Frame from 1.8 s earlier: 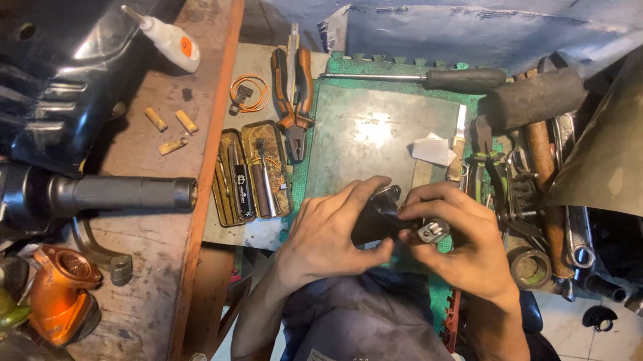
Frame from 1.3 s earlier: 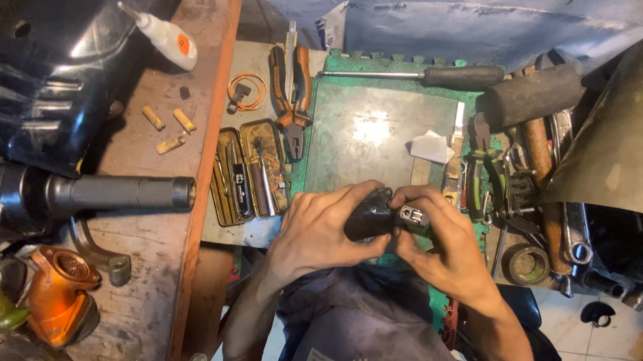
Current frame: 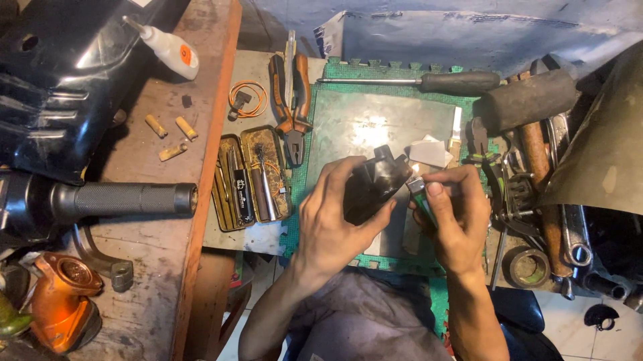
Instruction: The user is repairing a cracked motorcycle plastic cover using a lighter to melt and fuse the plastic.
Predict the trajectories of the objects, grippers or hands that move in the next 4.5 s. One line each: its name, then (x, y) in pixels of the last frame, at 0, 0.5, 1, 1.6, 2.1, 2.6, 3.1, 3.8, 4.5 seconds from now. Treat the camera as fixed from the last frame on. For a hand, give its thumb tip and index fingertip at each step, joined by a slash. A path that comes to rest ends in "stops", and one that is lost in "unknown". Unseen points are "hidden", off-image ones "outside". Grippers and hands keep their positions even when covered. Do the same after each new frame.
black plastic motorcycle cover: (374, 185) (378, 177) (365, 186) (381, 203) (380, 201) (378, 195) (374, 190) (384, 197) (368, 195)
green lighter: (423, 203) (405, 210) (417, 189) hidden hidden hidden (414, 202) hidden hidden
left hand: (390, 203)/(359, 156) (383, 200)/(362, 156) (366, 203)/(350, 148) (394, 226)/(372, 182) (384, 220)/(369, 187) (385, 221)/(385, 197) (381, 218)/(373, 189) (394, 224)/(389, 199) (387, 220)/(345, 196)
right hand: (433, 184)/(432, 179) (415, 200)/(413, 193) (405, 190)/(410, 173) (395, 202)/(400, 198) (387, 203)/(393, 192) (387, 197)/(395, 191) (419, 180)/(400, 178) (395, 192)/(404, 191) (406, 202)/(412, 175)

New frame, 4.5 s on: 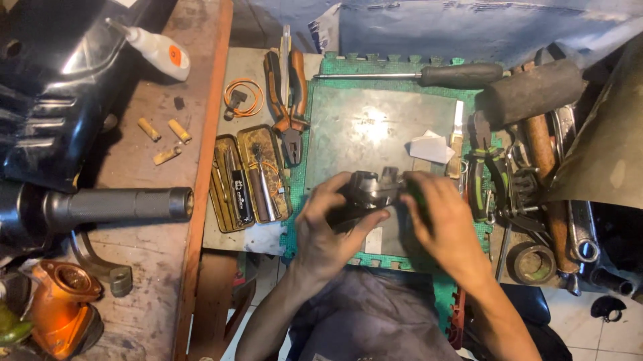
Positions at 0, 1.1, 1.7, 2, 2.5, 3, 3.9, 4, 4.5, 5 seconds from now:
black plastic motorcycle cover: (366, 196) (367, 177) (369, 183) (374, 187) (378, 196) (384, 204) (378, 209) (382, 207) (383, 217) (382, 226)
green lighter: hidden (400, 203) (407, 190) stops
left hand: (385, 220)/(341, 197) (370, 193)/(342, 177) (376, 204)/(352, 184) (378, 207)/(357, 187) (383, 219)/(376, 209) (392, 233)/(367, 217) (387, 224)/(383, 198) (387, 225)/(386, 195) (390, 226)/(382, 197) (368, 221)/(373, 199)
right hand: (406, 200)/(411, 173) (411, 192)/(408, 186) (408, 184)/(406, 169) (396, 203)/(402, 182) (392, 209)/(402, 204) (393, 210)/(417, 198) (390, 223)/(397, 196) (388, 220)/(424, 178) (387, 213)/(409, 198) (392, 230)/(405, 190)

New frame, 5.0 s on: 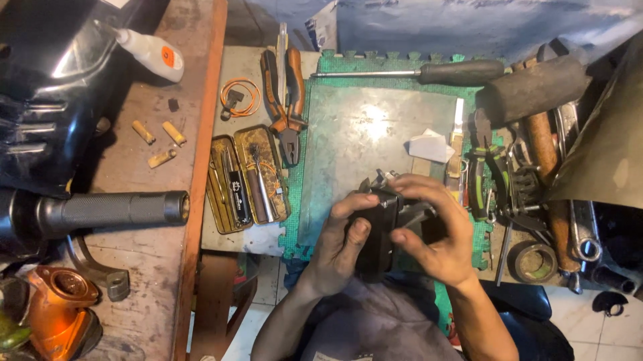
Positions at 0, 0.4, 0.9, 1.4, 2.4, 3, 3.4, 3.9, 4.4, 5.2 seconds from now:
black plastic motorcycle cover: (380, 229) (375, 223) (376, 213) (373, 221) (380, 209) (373, 197) (373, 203) (352, 203) (345, 197) (349, 209)
green lighter: (404, 195) (404, 195) (404, 195) (404, 195) (404, 195) (404, 195) (404, 195) (404, 195) (394, 189) (406, 233)
left hand: (365, 223)/(370, 201) (380, 233)/(365, 208) (388, 241)/(367, 181) (382, 239)/(360, 192) (373, 209)/(352, 162) (381, 210)/(358, 170) (392, 223)/(372, 181) (351, 204)/(318, 148) (344, 195)/(326, 149) (367, 239)/(330, 199)
right hand: (389, 233)/(403, 192) (381, 246)/(390, 207) (405, 226)/(411, 188) (401, 230)/(403, 224) (397, 228)/(414, 163) (391, 227)/(396, 182) (388, 239)/(397, 187) (400, 219)/(410, 192) (406, 196)/(412, 161) (399, 239)/(418, 214)

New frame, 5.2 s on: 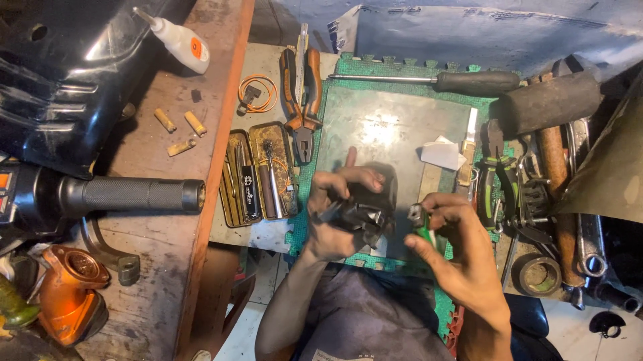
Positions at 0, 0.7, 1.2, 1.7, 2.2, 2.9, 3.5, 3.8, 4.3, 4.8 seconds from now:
black plastic motorcycle cover: (364, 207) (354, 199) (356, 205) (369, 203) (394, 247) (401, 264) (397, 237) (385, 222) (403, 217) (389, 198)
green lighter: (425, 231) (420, 232) (416, 237) (445, 194) stops
left hand: (380, 237)/(346, 195) (382, 226)/(353, 173) (366, 244)/(353, 179) (358, 250)/(366, 198) (408, 262)/(394, 248) (419, 285)/(400, 263) (399, 264)/(392, 263) (410, 263)/(399, 274) (398, 257)/(392, 254) (410, 233)/(402, 237)
right hand: (411, 240)/(431, 216) (400, 241)/(422, 212) (394, 245)/(405, 217) (413, 241)/(446, 209) (430, 265)/(438, 257) (425, 285)/(439, 286) (429, 261)/(435, 216) (428, 253)/(435, 178) (424, 246)/(444, 160) (416, 259)/(438, 156)

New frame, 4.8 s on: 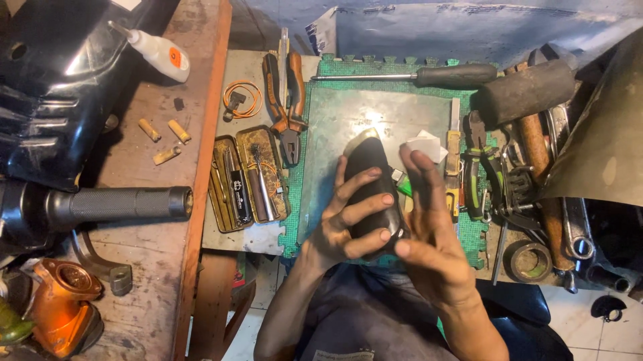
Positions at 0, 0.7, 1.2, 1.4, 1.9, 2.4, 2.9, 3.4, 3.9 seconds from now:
black plastic motorcycle cover: (372, 196) (364, 187) (365, 190) (363, 190) (367, 190) (372, 188) (377, 208) (405, 188) (407, 197)
left hand: (397, 229)/(387, 233) (396, 220)/(388, 228) (397, 227)/(393, 236) (391, 231)/(386, 237) (382, 224)/(372, 224) (393, 221)/(391, 230) (384, 237)/(357, 201) (387, 226)/(356, 181) (374, 210)/(386, 212)
right hand: (396, 253)/(416, 151) (396, 238)/(384, 184) (398, 242)/(386, 193) (399, 240)/(386, 197) (404, 227)/(386, 192) (403, 223)/(398, 199) (421, 201)/(450, 179) (421, 211)/(455, 179) (417, 229)/(446, 205)

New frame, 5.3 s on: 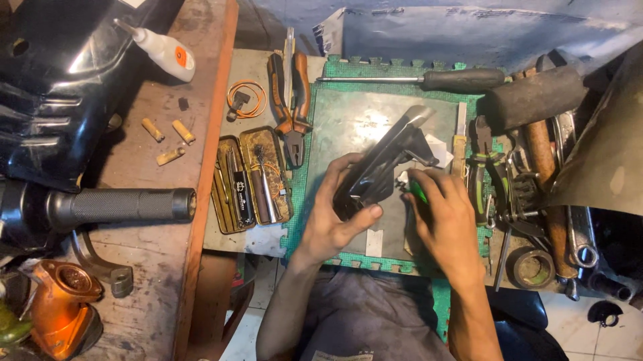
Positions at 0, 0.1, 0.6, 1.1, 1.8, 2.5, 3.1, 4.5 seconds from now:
black plastic motorcycle cover: (384, 164) (379, 161) (390, 175) (416, 186) (424, 224) (387, 199) (390, 194) (381, 175)
green lighter: (418, 191) (420, 193) (434, 208) hidden hidden hidden (442, 196) (414, 226)
left hand: (379, 211)/(365, 157) (378, 208)/(360, 151) (393, 221)/(368, 151) (427, 234)/(384, 167) (423, 260)/(405, 215) (384, 194)/(375, 176) (381, 198)/(374, 172) (391, 203)/(372, 171)
right hand: (408, 196)/(414, 170) (429, 185)/(434, 163) (403, 210)/(429, 163) (435, 198)/(427, 169) (441, 265)/(446, 201) (413, 199)/(411, 170) (459, 180)/(435, 150) (417, 214)/(419, 201)

